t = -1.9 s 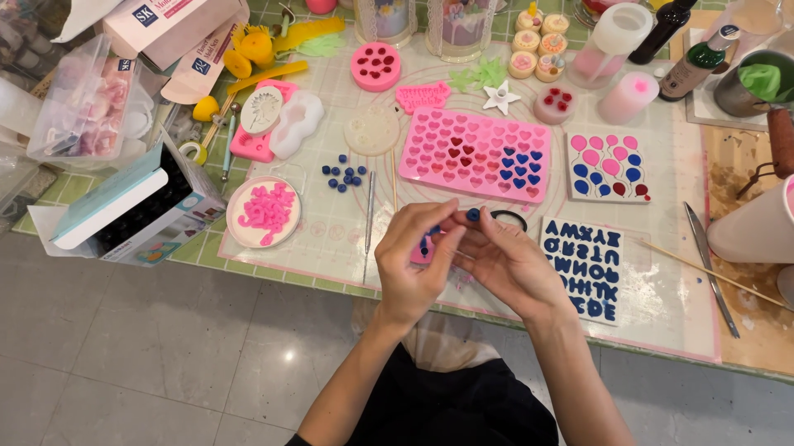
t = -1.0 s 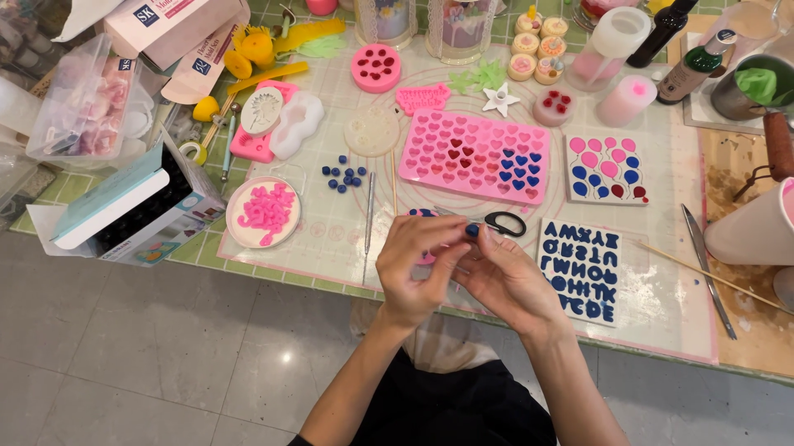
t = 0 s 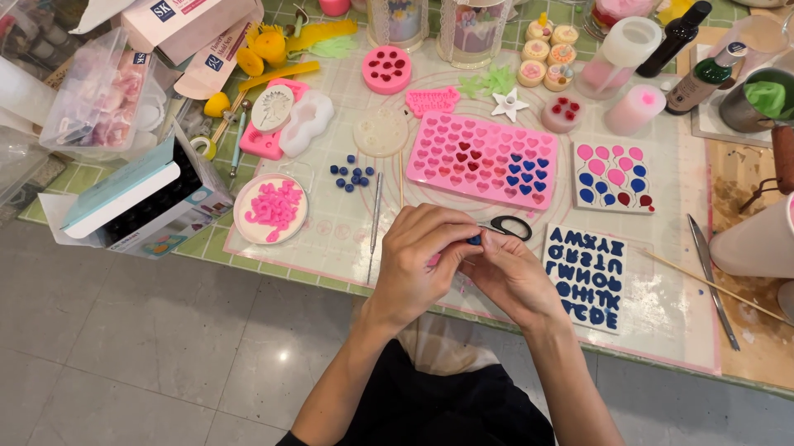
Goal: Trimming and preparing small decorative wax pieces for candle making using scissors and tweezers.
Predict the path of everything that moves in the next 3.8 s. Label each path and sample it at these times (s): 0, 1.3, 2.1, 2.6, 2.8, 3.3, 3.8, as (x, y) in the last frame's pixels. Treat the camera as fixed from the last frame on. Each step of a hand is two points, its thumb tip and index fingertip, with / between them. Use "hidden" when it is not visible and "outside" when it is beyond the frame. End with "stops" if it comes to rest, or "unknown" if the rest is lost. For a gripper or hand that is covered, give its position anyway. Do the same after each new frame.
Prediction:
round pink silicone mold with blue wax: (433, 258) (433, 258) (426, 240) (425, 242) (427, 242) (431, 242) (433, 234)
small blue wax berry: (475, 239) (320, 162) (332, 161) stops
small blue wax berry: hidden (411, 254) (414, 250) (410, 255) (414, 255) (424, 257) (436, 251)
left hand: (473, 247)/(473, 232) (318, 166)/(317, 156) (327, 175)/(327, 170) (418, 230)/(414, 212) (427, 227)/(423, 218) (424, 259)/(425, 213) (428, 246)/(407, 196)
right hand: (490, 235)/(462, 237) (453, 239)/(445, 221) (428, 257)/(439, 216) (426, 263)/(440, 215) (426, 262)/(441, 210) (434, 265)/(441, 245) (438, 262)/(441, 238)

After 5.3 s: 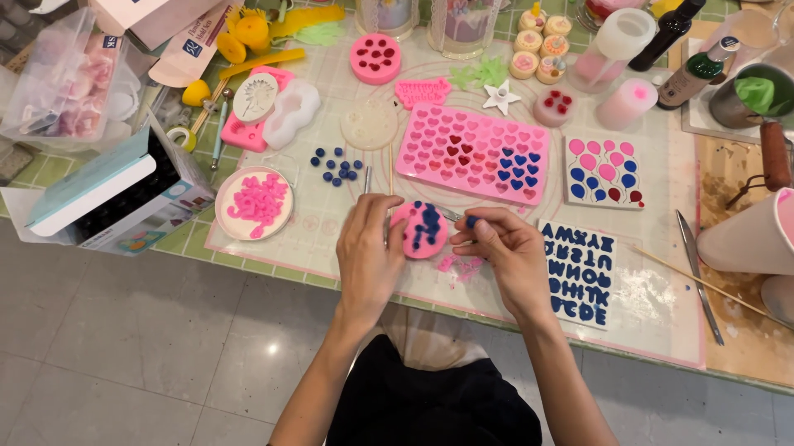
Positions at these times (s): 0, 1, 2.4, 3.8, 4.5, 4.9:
small blue wax berry: (471, 222) (462, 242) (466, 249) (470, 255) (470, 249) (473, 245)
left hand: (406, 223)/(400, 199) (456, 246)/(455, 231) (460, 248)/(459, 239) (463, 256)/(464, 247) (462, 252)/(465, 241) (466, 250)/(464, 234)
right hand: (479, 225)/(471, 216) (477, 253)/(472, 238) (472, 259)/(476, 242) (478, 261)/(473, 248) (473, 258)/(477, 245) (480, 257)/(487, 242)

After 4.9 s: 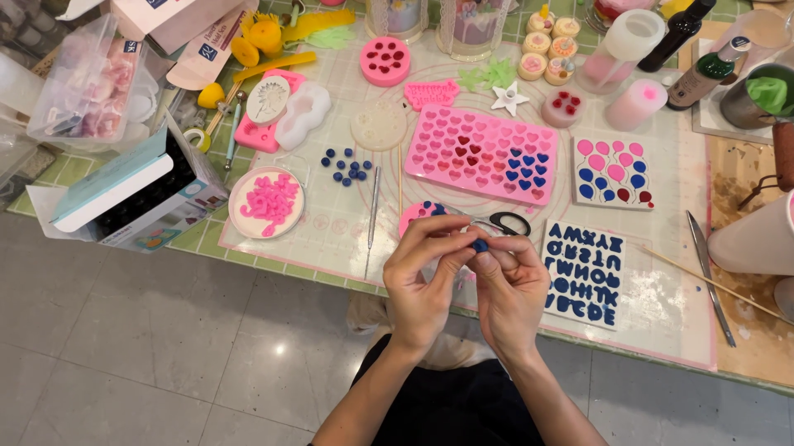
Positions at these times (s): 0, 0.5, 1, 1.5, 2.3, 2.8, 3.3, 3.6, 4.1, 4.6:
small blue wax berry: (479, 245) (483, 251) (477, 244) (468, 241) (471, 239) (466, 240) (467, 246) (462, 248) (324, 192) (327, 179)
left hand: (472, 249)/(470, 234) (462, 260)/(478, 245) (472, 257)/(468, 238) (460, 245)/(455, 238) (465, 245)/(466, 227) (464, 247)/(462, 229) (464, 252)/(467, 233) (460, 254)/(462, 236) (333, 201)/(327, 186) (333, 190)/(328, 175)
right hand: (486, 258)/(493, 243) (483, 259)/(493, 251) (486, 252)/(489, 219) (480, 244)/(464, 229) (486, 240)/(462, 236) (482, 237)/(455, 238) (488, 240)/(459, 240) (474, 245)/(452, 245) (462, 238)/(468, 224) (442, 252)/(452, 214)

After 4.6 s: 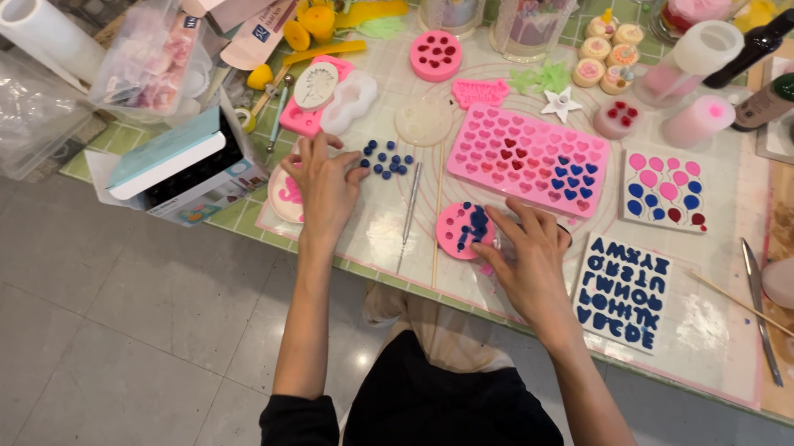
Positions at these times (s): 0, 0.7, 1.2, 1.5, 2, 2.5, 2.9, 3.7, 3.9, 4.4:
round pink silicone mold with blue wax: (465, 230) (490, 225) (498, 223) (496, 218) (498, 217) (496, 207) (489, 204) (471, 219) stops
small blue wax berry: hidden hidden (482, 243) (485, 239) (495, 231) (491, 229) (488, 230) (505, 240) (498, 243) (489, 244)
left hand: (370, 174)/(366, 159) (476, 235)/(464, 209) (476, 238)/(465, 204) (475, 228)/(452, 200) (477, 226)/(453, 200) (477, 220)/(442, 199) (473, 214)/(445, 198) (450, 223)/(444, 201) (486, 253)/(482, 229) (487, 251)/(484, 238)
right hand: (478, 250)/(493, 211) (479, 256)/(496, 221) (483, 256)/(493, 233) (490, 254)/(494, 230) (497, 258)/(494, 231) (498, 241)/(518, 221) (496, 242)/(495, 218) (518, 242)/(496, 239) (511, 245)/(488, 243) (507, 248)/(493, 234)

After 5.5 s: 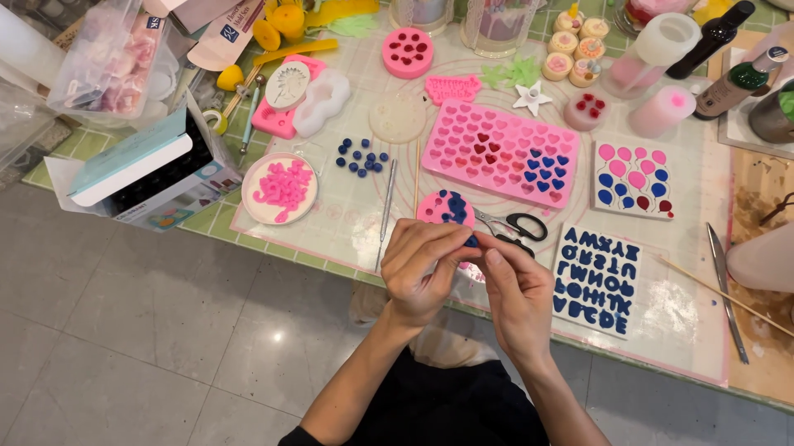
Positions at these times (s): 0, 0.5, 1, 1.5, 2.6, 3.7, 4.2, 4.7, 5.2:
small blue wax berry: (471, 240) (481, 251) (489, 250) (492, 251) (496, 240) (488, 250) (489, 240) (479, 234) (472, 253)
left hand: (477, 245)/(465, 233) (474, 246)/(475, 238) (479, 252)/(484, 240) (485, 249)/(487, 245) (489, 249)/(491, 232) (473, 250)/(484, 239) (485, 248)/(487, 232) (463, 231)/(484, 227) (462, 255)/(474, 251)
right hand: (493, 256)/(480, 234) (502, 254)/(478, 245) (500, 254)/(477, 245) (499, 256)/(474, 248) (507, 243)/(482, 228) (497, 256)/(489, 240) (504, 243)/(483, 238) (482, 247)/(488, 220) (479, 265)/(473, 247)

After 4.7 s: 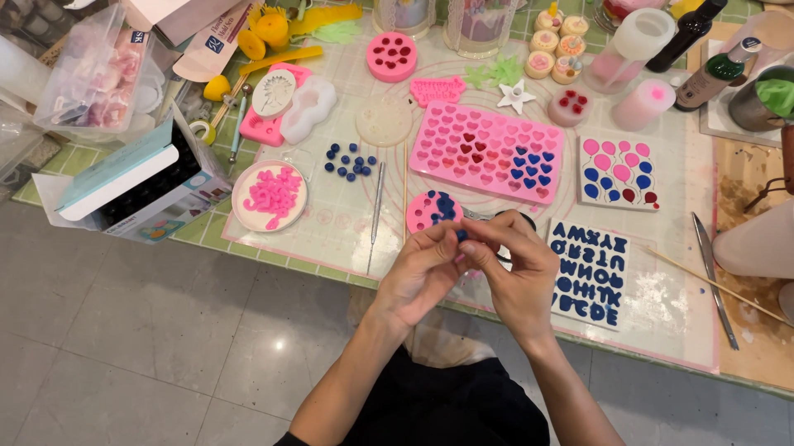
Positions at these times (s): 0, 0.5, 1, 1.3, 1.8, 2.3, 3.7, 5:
small blue wax berry: (462, 234) (455, 254) (465, 239) (468, 242) (462, 237) (464, 239) (335, 146) (346, 144)
left hand: (447, 232)/(467, 227) (446, 255)/(457, 251) (448, 241)/(458, 227) (458, 245)/(465, 229) (465, 244)/(457, 225) (462, 241)/(458, 229) (338, 155)/(338, 140) (433, 226)/(429, 220)
right hand: (465, 247)/(469, 220) (462, 265)/(455, 247) (465, 251)/(457, 229) (472, 244)/(455, 239) (487, 234)/(461, 236) (480, 239)/(461, 238) (465, 231)/(464, 215) (442, 259)/(475, 212)

